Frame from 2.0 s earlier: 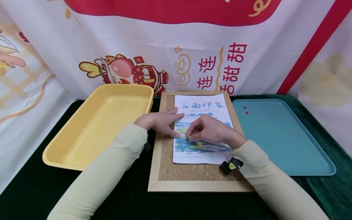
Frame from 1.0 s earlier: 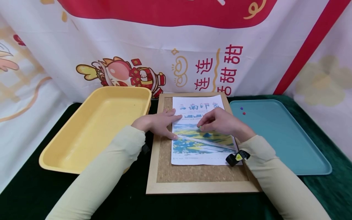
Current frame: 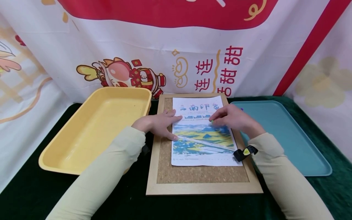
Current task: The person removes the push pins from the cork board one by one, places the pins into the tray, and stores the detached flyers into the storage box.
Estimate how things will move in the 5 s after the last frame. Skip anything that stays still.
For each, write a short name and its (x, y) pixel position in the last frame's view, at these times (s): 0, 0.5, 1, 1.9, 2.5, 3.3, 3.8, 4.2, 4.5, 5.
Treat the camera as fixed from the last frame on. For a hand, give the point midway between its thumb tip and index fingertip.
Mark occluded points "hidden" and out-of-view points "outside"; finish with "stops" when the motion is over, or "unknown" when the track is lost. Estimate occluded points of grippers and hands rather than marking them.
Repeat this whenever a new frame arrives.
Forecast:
green push pin: (211, 121) (217, 119) (224, 116) (245, 114) (248, 117) stops
right hand: (208, 122) (214, 119) (221, 116) (241, 112) (246, 115) (246, 116) (243, 110) (238, 107) (234, 105) (237, 112)

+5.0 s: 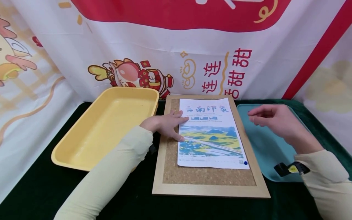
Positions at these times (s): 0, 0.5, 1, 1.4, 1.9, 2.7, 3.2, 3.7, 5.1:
blue push pin: (245, 163) (245, 163) (245, 163) (245, 163) (246, 163) (245, 162) hidden hidden (256, 132)
right hand: (245, 115) (241, 136) (240, 152) (239, 159) (239, 161) (239, 163) (241, 156) (242, 153) (251, 130)

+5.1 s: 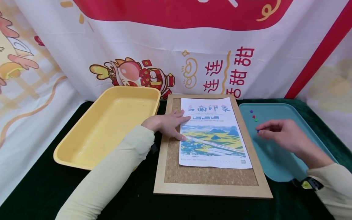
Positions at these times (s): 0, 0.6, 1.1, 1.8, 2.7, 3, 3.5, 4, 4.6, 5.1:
blue push pin: (258, 132) (259, 126) (258, 125) hidden hidden hidden hidden (258, 124) stops
right hand: (253, 130) (255, 124) (256, 124) (257, 122) (257, 122) (257, 122) (257, 122) (257, 122) (257, 120) (242, 112)

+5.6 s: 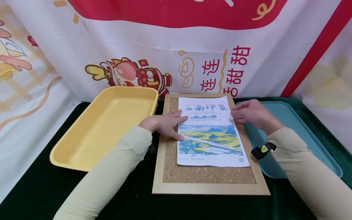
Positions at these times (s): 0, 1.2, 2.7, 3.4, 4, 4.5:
landscape-printed paper flyer: (207, 130) (209, 125) (190, 105) (143, 109) (122, 113) (114, 119)
right hand: (228, 111) (228, 109) (217, 94) (173, 96) (153, 102) (144, 104)

